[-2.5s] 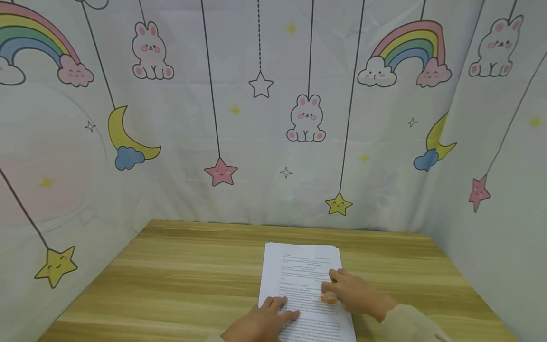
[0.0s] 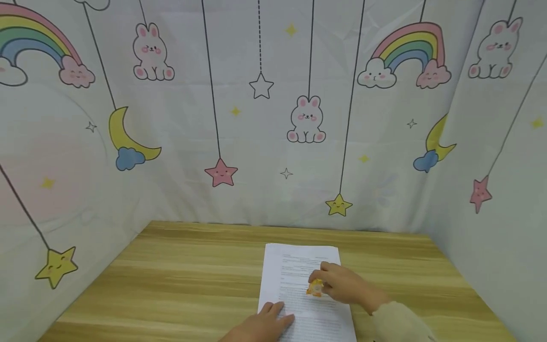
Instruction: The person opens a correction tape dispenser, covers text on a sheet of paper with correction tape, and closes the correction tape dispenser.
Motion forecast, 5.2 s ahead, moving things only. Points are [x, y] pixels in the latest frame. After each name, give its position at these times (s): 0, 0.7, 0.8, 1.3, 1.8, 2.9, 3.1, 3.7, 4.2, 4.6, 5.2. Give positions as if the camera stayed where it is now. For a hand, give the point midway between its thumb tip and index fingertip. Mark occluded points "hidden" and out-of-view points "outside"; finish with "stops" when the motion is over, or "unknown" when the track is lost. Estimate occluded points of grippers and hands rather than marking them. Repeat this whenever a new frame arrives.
orange correction tape dispenser: [315, 289] [293, 285] [291, 285] [287, 288] [288, 289] [298, 289] [299, 290] [302, 290] [314, 281] [323, 284] [329, 289]
right hand: [312, 282] [288, 280] [286, 280] [284, 283] [286, 285] [295, 285] [296, 286] [299, 285] [309, 277] [318, 278] [324, 282]

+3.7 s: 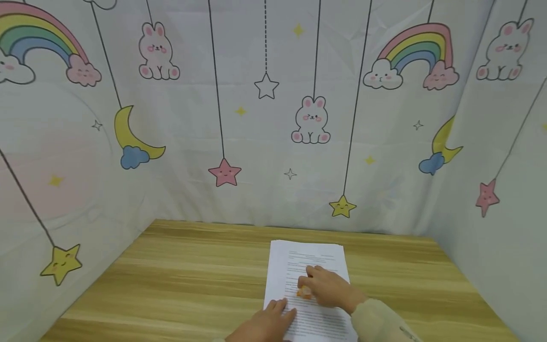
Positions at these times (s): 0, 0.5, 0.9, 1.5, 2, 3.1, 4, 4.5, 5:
orange correction tape dispenser: [304, 292] [317, 283] [326, 286] [332, 291] [329, 294] [327, 296] [335, 297] [342, 298] [346, 298]
right hand: [302, 286] [312, 278] [321, 280] [327, 284] [324, 288] [321, 291] [328, 292] [335, 291] [338, 294]

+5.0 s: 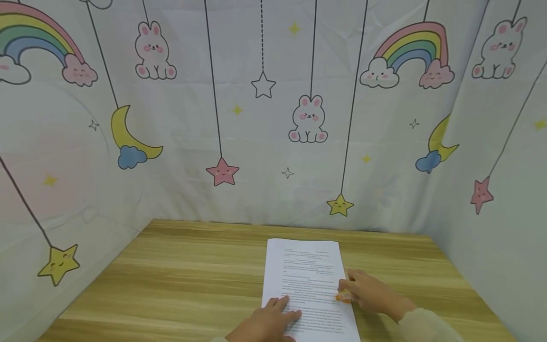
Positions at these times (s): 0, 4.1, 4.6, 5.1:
orange correction tape dispenser: [344, 295] [290, 295] [291, 295] [297, 296]
right hand: [335, 291] [285, 289] [288, 289] [293, 290]

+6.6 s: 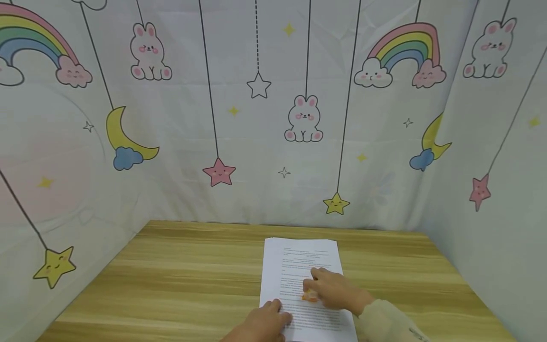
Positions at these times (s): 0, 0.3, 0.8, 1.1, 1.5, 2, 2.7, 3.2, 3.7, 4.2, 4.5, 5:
orange correction tape dispenser: [310, 295] [313, 296] [317, 290] [328, 282] [334, 286] [333, 290] [333, 291] [333, 291] [337, 291] [343, 291] [345, 291] [348, 292]
right hand: [305, 290] [307, 291] [313, 284] [324, 278] [329, 281] [328, 284] [326, 286] [327, 286] [330, 286] [334, 287] [335, 289] [341, 288]

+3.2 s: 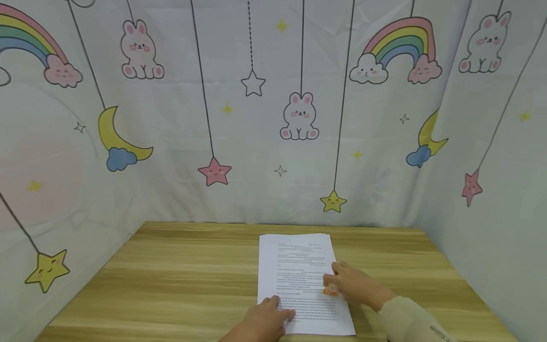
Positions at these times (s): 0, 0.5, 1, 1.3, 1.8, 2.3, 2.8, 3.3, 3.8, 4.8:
orange correction tape dispenser: [331, 290] [335, 289] [340, 290] [342, 289] [345, 291] [350, 289] [341, 287] [321, 286] [297, 285] [292, 287]
left hand: [287, 322] [286, 322] [286, 321] [286, 321] [287, 321] [285, 322] [281, 321] [279, 318] [279, 309] [282, 309]
right hand: [324, 285] [328, 284] [332, 286] [333, 287] [338, 286] [342, 284] [334, 282] [316, 282] [293, 279] [289, 282]

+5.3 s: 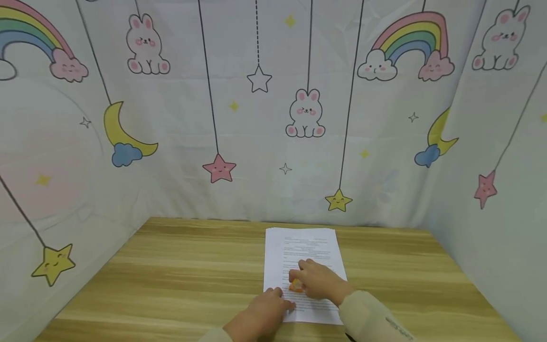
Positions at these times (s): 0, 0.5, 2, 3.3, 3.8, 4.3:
orange correction tape dispenser: [297, 286] [297, 285] [309, 287] [328, 283] [330, 285] [332, 287]
right hand: [293, 281] [292, 281] [306, 283] [324, 278] [326, 281] [327, 282]

